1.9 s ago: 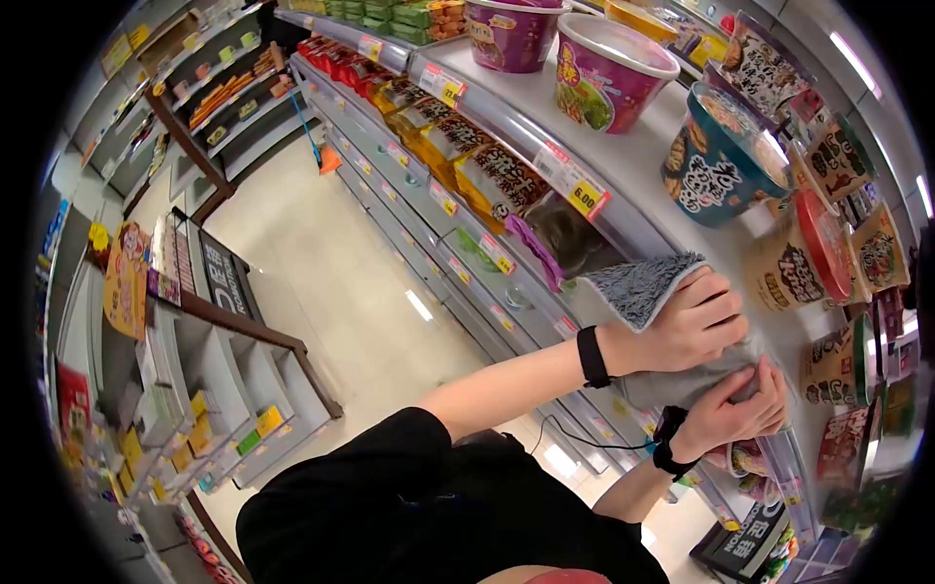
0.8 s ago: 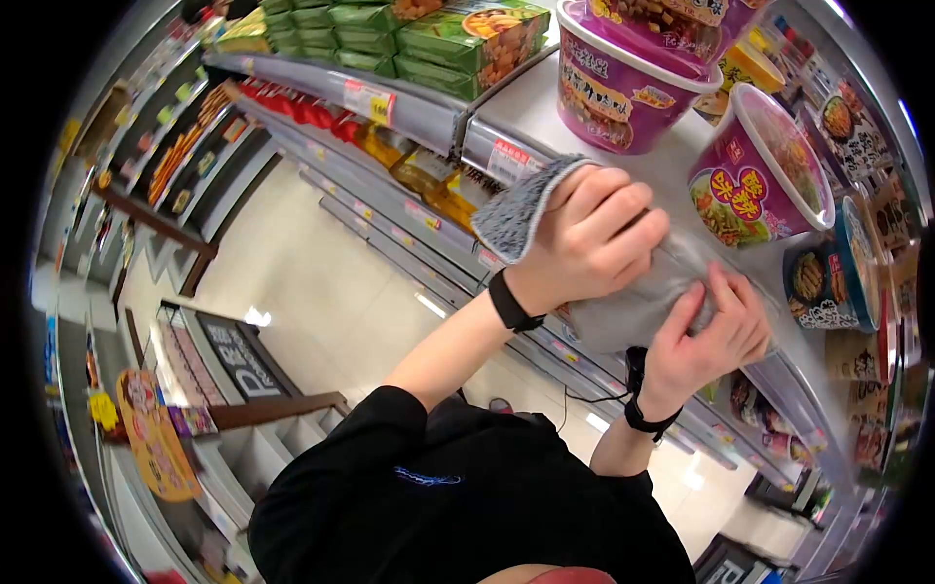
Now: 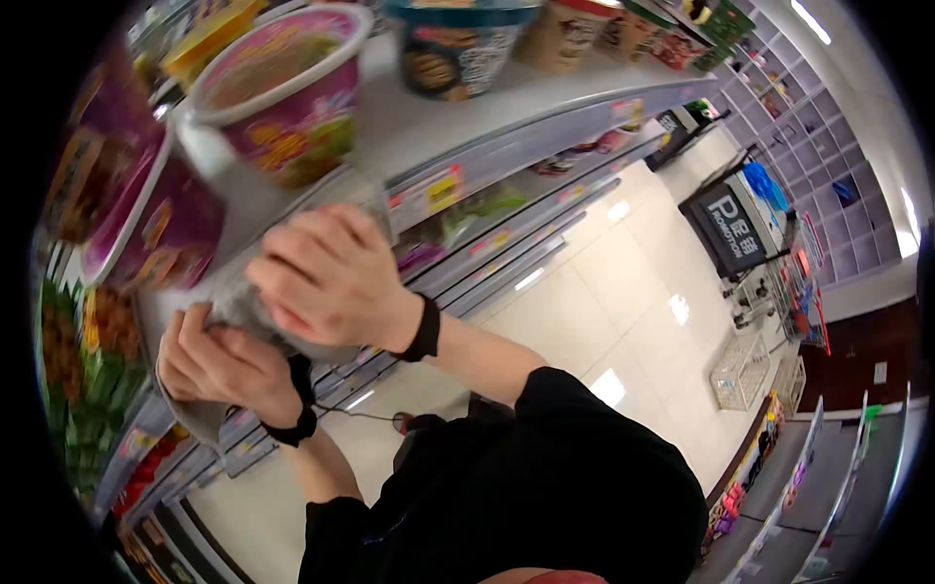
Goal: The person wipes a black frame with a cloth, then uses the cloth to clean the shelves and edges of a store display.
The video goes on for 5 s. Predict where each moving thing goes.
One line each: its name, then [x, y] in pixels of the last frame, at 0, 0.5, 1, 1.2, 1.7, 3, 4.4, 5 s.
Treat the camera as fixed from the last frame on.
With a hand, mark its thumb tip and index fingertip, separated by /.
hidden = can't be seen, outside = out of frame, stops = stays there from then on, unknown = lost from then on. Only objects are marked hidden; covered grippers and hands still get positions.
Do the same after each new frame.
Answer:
gray cleaning cloth: [263, 307] [451, 181] [613, 131] [636, 131] [641, 121] [298, 333] [644, 126] [692, 105]
left hand: [210, 322]/[198, 300] [399, 188]/[381, 165] [599, 114]/[597, 92] [633, 108]/[638, 86] [685, 110]/[680, 89] [291, 288]/[252, 270] [642, 134]/[640, 96] [695, 110]/[699, 84]
right hand: [279, 287]/[259, 266] [464, 170]/[470, 142] [613, 108]/[623, 93] [649, 97]/[656, 86] [677, 87]/[678, 80] [317, 262]/[308, 217] [651, 134]/[665, 101] [691, 112]/[704, 88]

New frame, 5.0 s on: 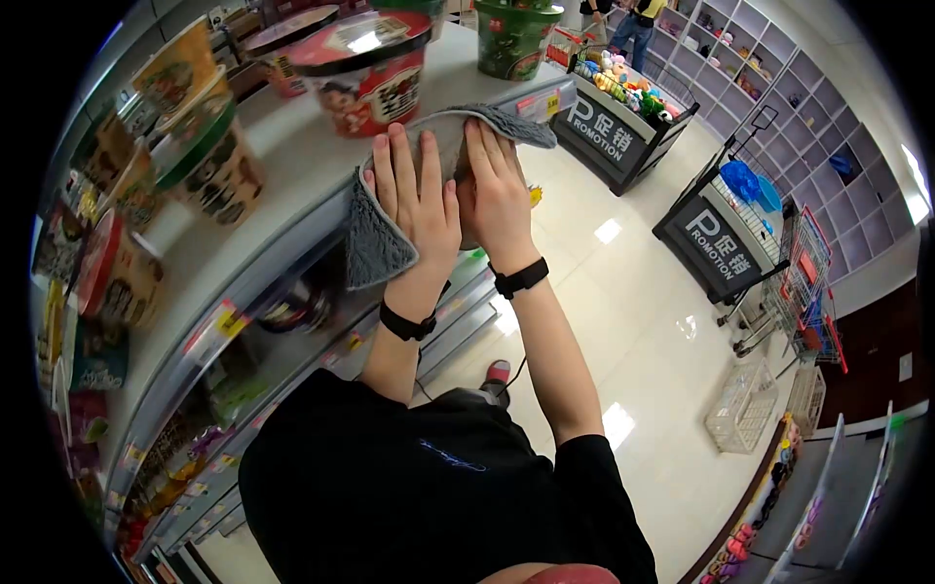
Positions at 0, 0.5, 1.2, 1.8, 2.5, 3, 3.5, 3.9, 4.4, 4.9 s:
gray cleaning cloth: [443, 175] [538, 126] [527, 135] [403, 210] [213, 362] [161, 438] [141, 489] [140, 506] [140, 502] [157, 487]
left hand: [449, 184]/[429, 133] [540, 133]/[532, 91] [529, 154]/[527, 118] [400, 239]/[386, 196] [221, 385]/[198, 363] [171, 453]/[152, 438] [148, 492]/[130, 484] [142, 504]/[123, 496] [131, 499]/[121, 492] [148, 487]/[135, 481]
right hand: [469, 178]/[473, 124] [554, 130]/[558, 91] [544, 138]/[546, 93] [440, 218]/[424, 154] [255, 371]/[208, 328] [191, 447]/[148, 421] [158, 497]/[129, 479] [145, 501]/[116, 487] [145, 496]/[126, 482] [152, 467]/[139, 452]

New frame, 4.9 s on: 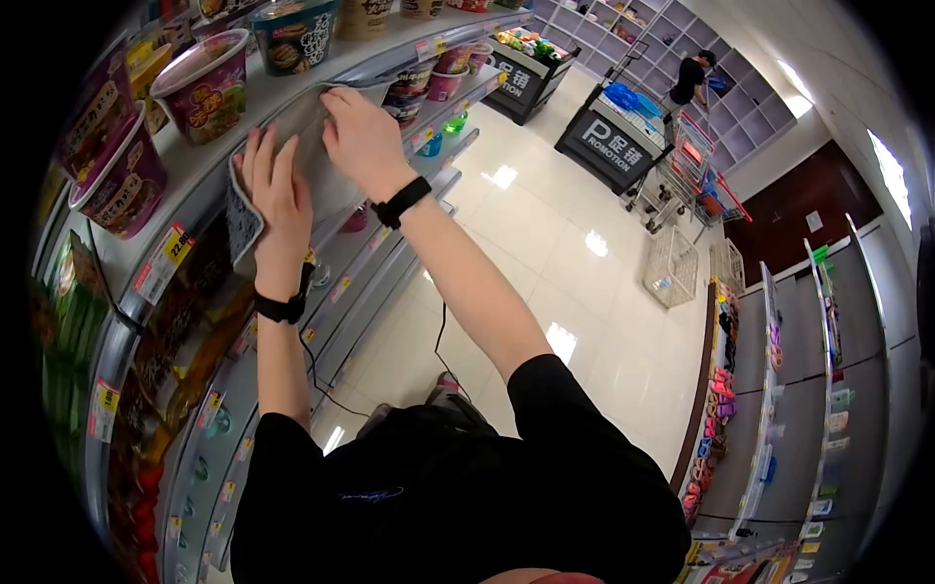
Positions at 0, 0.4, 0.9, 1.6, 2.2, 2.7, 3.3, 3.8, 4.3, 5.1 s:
gray cleaning cloth: [307, 164] [322, 146] [326, 145] [320, 147] [302, 171] [242, 226] [184, 367] [112, 408] [119, 392] [117, 436]
left hand: [288, 166]/[293, 135] [321, 151]/[320, 129] [322, 157]/[319, 136] [320, 161]/[318, 143] [280, 188]/[285, 158] [225, 218]/[220, 177] [140, 389]/[130, 377] [117, 413]/[86, 416] [134, 389]/[96, 375] [142, 431]/[93, 418]
right hand: [328, 124]/[327, 100] [346, 114]/[351, 90] [347, 117]/[353, 91] [345, 114]/[355, 79] [339, 97]/[344, 86] [301, 136]/[301, 124] [180, 292]/[172, 275] [132, 404]/[91, 375] [130, 401]/[107, 374] [122, 451]/[97, 429]

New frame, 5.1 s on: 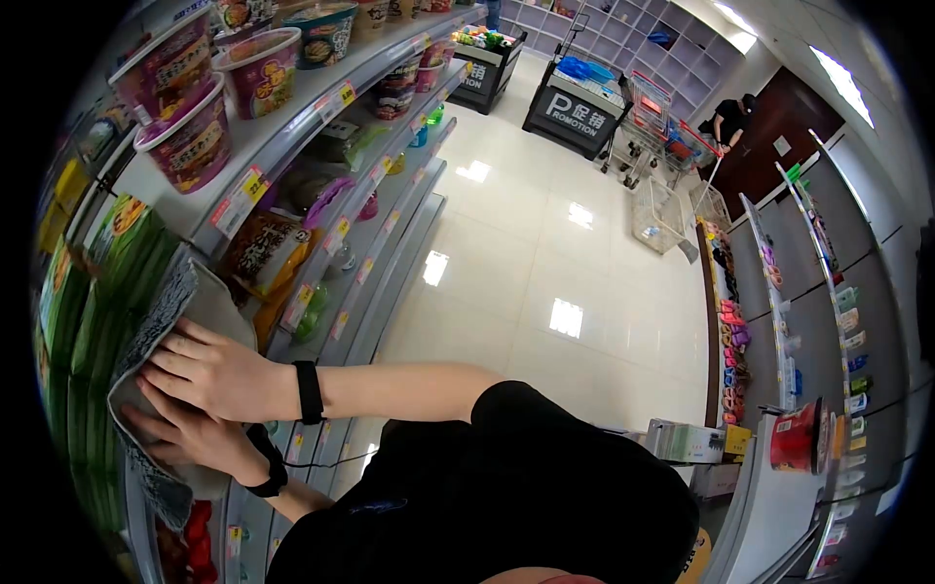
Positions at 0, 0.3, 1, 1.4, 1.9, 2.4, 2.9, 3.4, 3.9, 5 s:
gray cleaning cloth: [175, 380] [168, 433] [168, 543] outside hidden hidden hidden hidden hidden hidden
left hand: [206, 372]/[144, 366] [185, 414]/[132, 412] [189, 537]/[141, 532] unknown
right hand: [180, 396]/[151, 371] [174, 434]/[145, 409] [171, 539]/[151, 525] outside unknown

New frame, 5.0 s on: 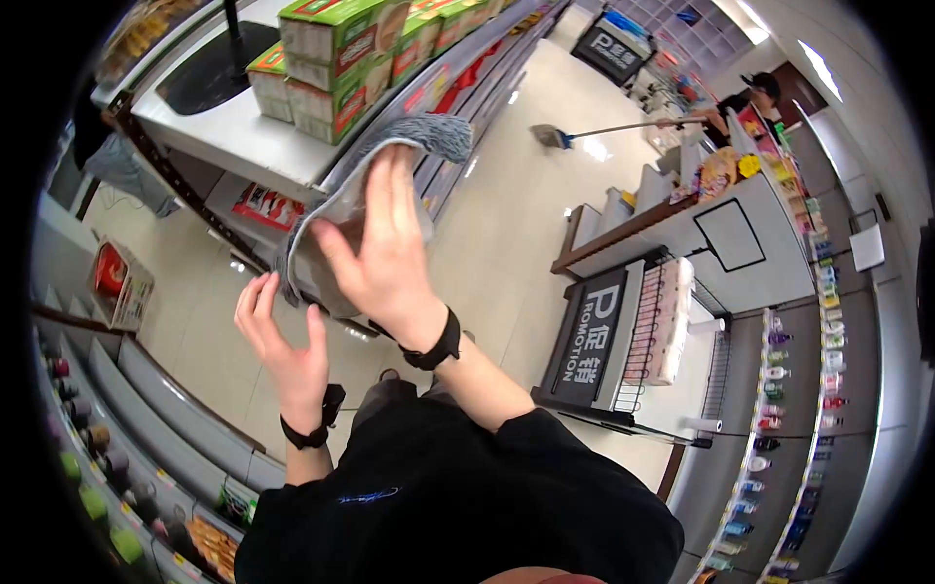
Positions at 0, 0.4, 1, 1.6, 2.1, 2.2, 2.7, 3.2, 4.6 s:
gray cleaning cloth: [355, 212] [371, 188] [353, 209] [370, 245] [345, 328] [346, 329] [318, 331] [208, 242] [171, 106]
left hand: [307, 309]/[272, 272] [317, 319]/[285, 283] [329, 314]/[305, 285] [355, 293]/[312, 276] [306, 351]/[330, 347] [312, 373]/[319, 348] [287, 356]/[284, 309] [176, 250]/[185, 216] [157, 120]/[169, 76]
right hand: [318, 229]/[391, 140] [301, 212]/[398, 124] [313, 213]/[390, 135] [356, 296]/[379, 190] [353, 402]/[339, 294] unknown

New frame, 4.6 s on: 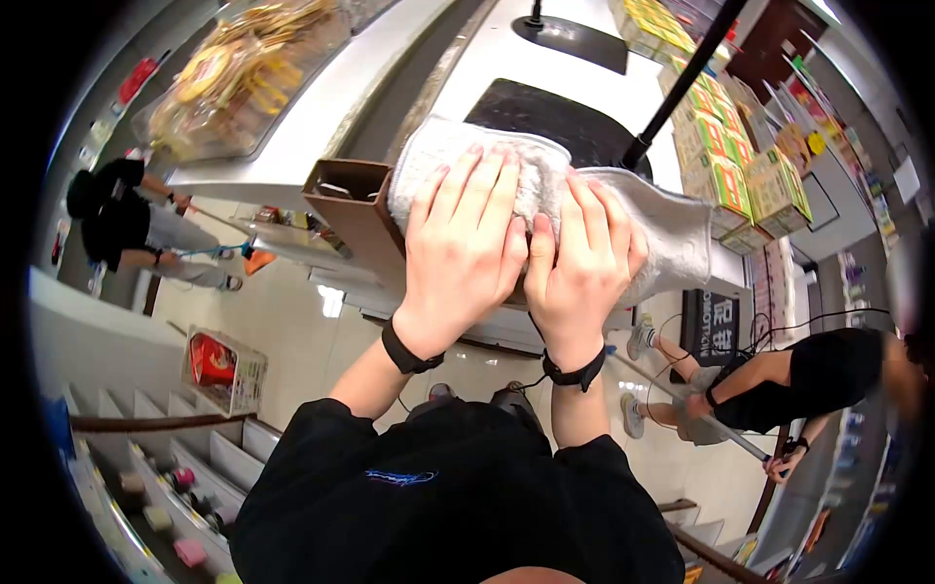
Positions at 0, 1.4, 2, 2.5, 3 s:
gray cleaning cloth: [544, 204] [596, 229] [545, 229] [519, 232] [524, 292]
left hand: [514, 221]/[513, 159] [567, 244]/[575, 192] [519, 237]/[541, 201] [520, 267]/[543, 256] [522, 342]/[545, 318]
right hand: [540, 217]/[567, 183] [681, 265]/[711, 230] [679, 229]/[726, 173] [606, 273]/[629, 254] [612, 302]/[633, 294]

